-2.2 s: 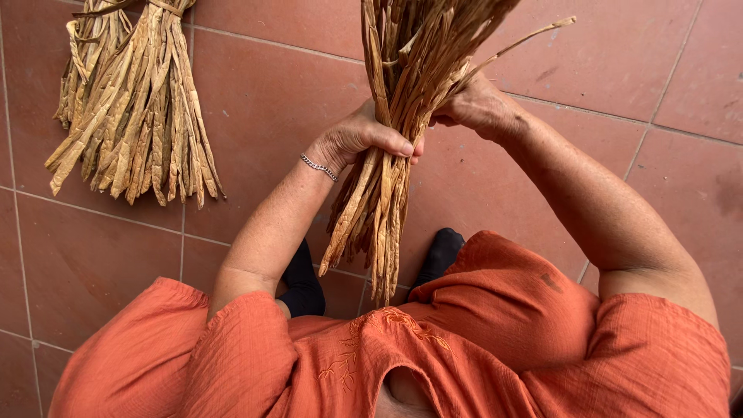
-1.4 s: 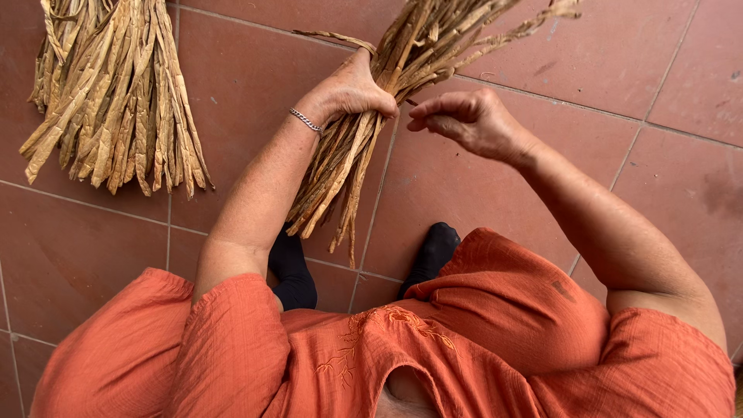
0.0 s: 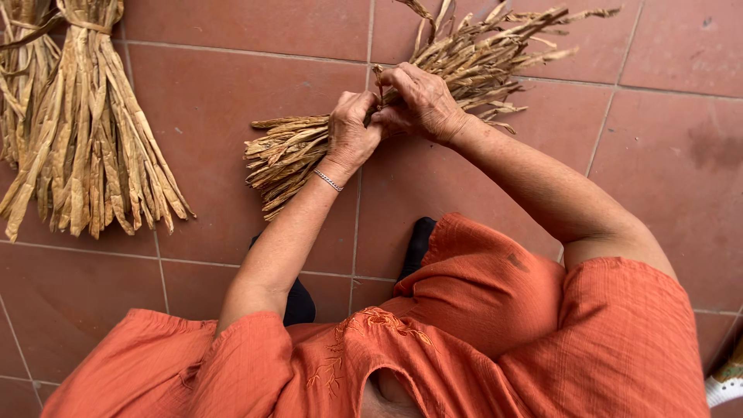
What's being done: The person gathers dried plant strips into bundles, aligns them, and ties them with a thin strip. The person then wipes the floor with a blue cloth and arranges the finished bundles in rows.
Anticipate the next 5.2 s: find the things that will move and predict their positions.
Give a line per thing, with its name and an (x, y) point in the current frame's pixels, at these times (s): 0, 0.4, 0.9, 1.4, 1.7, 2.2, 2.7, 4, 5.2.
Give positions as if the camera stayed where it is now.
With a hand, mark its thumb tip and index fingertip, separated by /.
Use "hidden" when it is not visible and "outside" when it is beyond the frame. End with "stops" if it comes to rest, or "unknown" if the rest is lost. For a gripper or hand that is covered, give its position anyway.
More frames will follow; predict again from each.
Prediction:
ragged bundle of dried strips: (389, 110) (386, 110) (380, 112) (396, 85) (407, 80) (405, 86) (404, 93) (397, 106) (377, 143)
left hand: (381, 115)/(377, 105) (381, 106)/(373, 105) (382, 103)/(372, 106) (398, 85)/(387, 93) (417, 92)/(424, 67) (391, 82)/(390, 78) (392, 84)/(385, 76) (381, 114)/(378, 111) (345, 182)/(335, 114)
right hand: (378, 116)/(387, 86) (388, 130)/(385, 100) (387, 121)/(384, 104) (402, 94)/(396, 79) (410, 85)/(408, 71) (393, 101)/(394, 87) (394, 106)/(394, 93) (395, 119)/(390, 67) (435, 212)/(455, 175)

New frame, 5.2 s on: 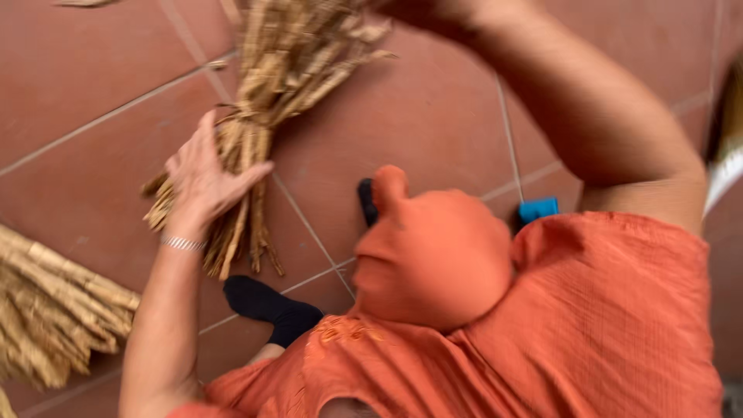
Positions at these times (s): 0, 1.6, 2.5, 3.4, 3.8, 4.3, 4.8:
ragged bundle of dried strips: (258, 116) outside stops
large flared bundle of dried strips: (52, 308) (52, 308) (52, 308) outside outside outside outside
folded blue cloth: (537, 210) (472, 67) (135, 98) (81, 275) (5, 263) outside outside
left hand: (267, 170)/(212, 110) outside outside (71, 292)/(69, 261) outside outside outside
right hand: (321, 155)/(319, 105) (463, 95)/(465, 87) (126, 132)/(143, 104) (97, 279)/(95, 243) (49, 263)/(10, 219) outside outside

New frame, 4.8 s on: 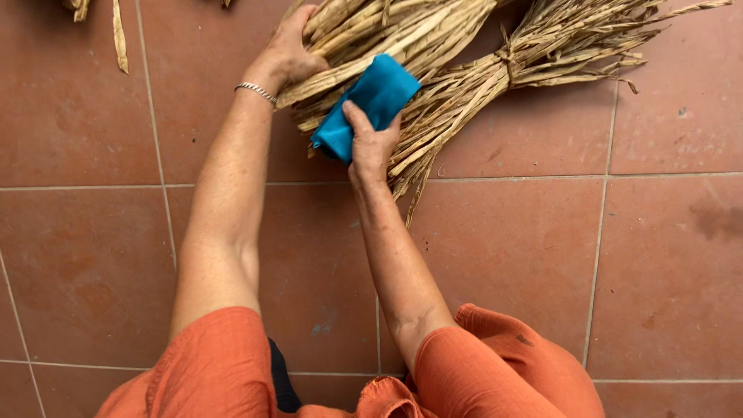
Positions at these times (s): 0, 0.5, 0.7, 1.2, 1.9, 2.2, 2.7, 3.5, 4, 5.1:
large flared bundle of dried strips: (401, 41) (341, 75) (320, 92) stops
slim bundle of dried strips: (342, 23) hidden hidden hidden outside stops
folded blue cloth: (366, 107) (372, 97) (360, 126) (355, 180) hidden hidden hidden outside outside outside
left hand: (332, 68)/(327, 7) (283, 47)/(279, 50) (304, 82)/(301, 71) (304, 203)/(291, 167) outside outside outside outside outside outside
right hand: (346, 93)/(381, 76) (343, 94)/(371, 72) (338, 135)/(372, 97) (344, 194)/(381, 162) unknown

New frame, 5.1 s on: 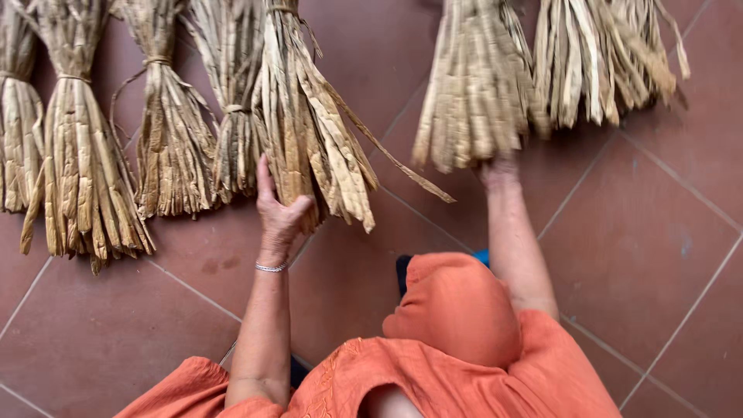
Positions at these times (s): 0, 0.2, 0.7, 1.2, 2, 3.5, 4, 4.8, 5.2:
tapered bundle of dried strips: (474, 81) (461, 103) (475, 69) stops
dried bundle with long stray strip: (300, 116) (305, 125) (352, 134) (384, 134) (405, 116) (478, 52) stops
small narrow bundle of dried strips: (236, 104) (236, 104) (236, 104) (236, 104) (236, 104) (323, 105) (339, 111) (394, 90) (394, 66)
left hand: (305, 196)/(263, 150) (295, 207)/(263, 159) (337, 183)/(353, 163) (286, 178)/(301, 175) (380, 156)/(361, 141) (317, 163)/(328, 140) (302, 152)/(303, 151) (398, 146)/(369, 110) (330, 119)/(289, 89)
right hand: (485, 121)/(483, 119) (471, 137)/(472, 134) (434, 155)/(448, 124) (407, 183)/(418, 161) (431, 155)/(450, 119) (386, 145)/(389, 124) (354, 171)/(366, 138) (426, 152)/(428, 122) (395, 145)/(391, 115)

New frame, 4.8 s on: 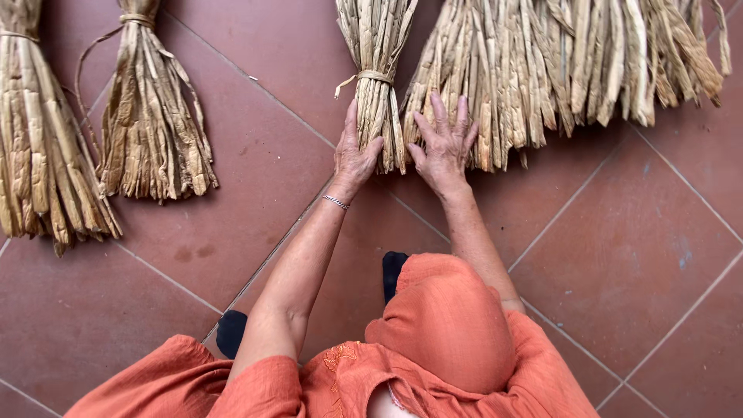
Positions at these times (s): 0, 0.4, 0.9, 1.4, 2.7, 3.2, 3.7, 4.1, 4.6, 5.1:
small narrow bundle of dried strips: (375, 81) (368, 48) (248, 62) stops
short fanned bundle of dried strips: (151, 110) (151, 110) (148, 97) (259, 93) (171, 72) stops
long bundle of broad dried strips: (41, 145) (41, 145) (41, 145) (41, 145) (41, 145) (41, 145) (19, 121) outside (115, 124) (120, 79)
folded blue cloth: hidden hidden hidden hidden (482, 277) (493, 171) (198, 186) (167, 228) stops
left hand: (379, 141)/(349, 99) (306, 104)/(259, 69) (189, 128)/(143, 98) (249, 112)/(251, 96) (208, 161)/(189, 115) (163, 162)/(143, 141) unknown
right hand: (408, 149)/(412, 117) (376, 140)/(372, 106) (378, 132)/(374, 98) (379, 138)/(373, 105) (476, 305)/(482, 249) (496, 169)/(503, 130) (241, 182)/(198, 144) (145, 121)/(187, 111) (208, 158)/(228, 143) (222, 151)/(238, 132)

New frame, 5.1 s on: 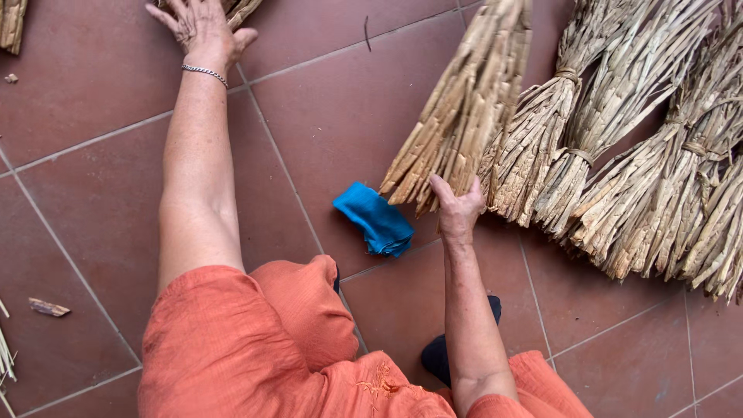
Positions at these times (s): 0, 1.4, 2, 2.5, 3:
long bundle of broad dried strips: (464, 110) (455, 128) (464, 91) stops
pale bundle of dried strips: (226, 12) (394, 114) (420, 61) (407, 48) (407, 48)
folded blue cloth: (373, 218) (373, 218) (361, 190) (318, 159) (280, 115)
left hand: (260, 33)/outside (369, 173)/(362, 109) (407, 121)/(394, 69) (333, 63)/(311, 27) (229, 127)/(203, 111)
right hand: (436, 178)/(449, 167) (423, 166)/(466, 151) (372, 213)/(382, 166) (333, 142)/(332, 114) (285, 95)/(284, 83)

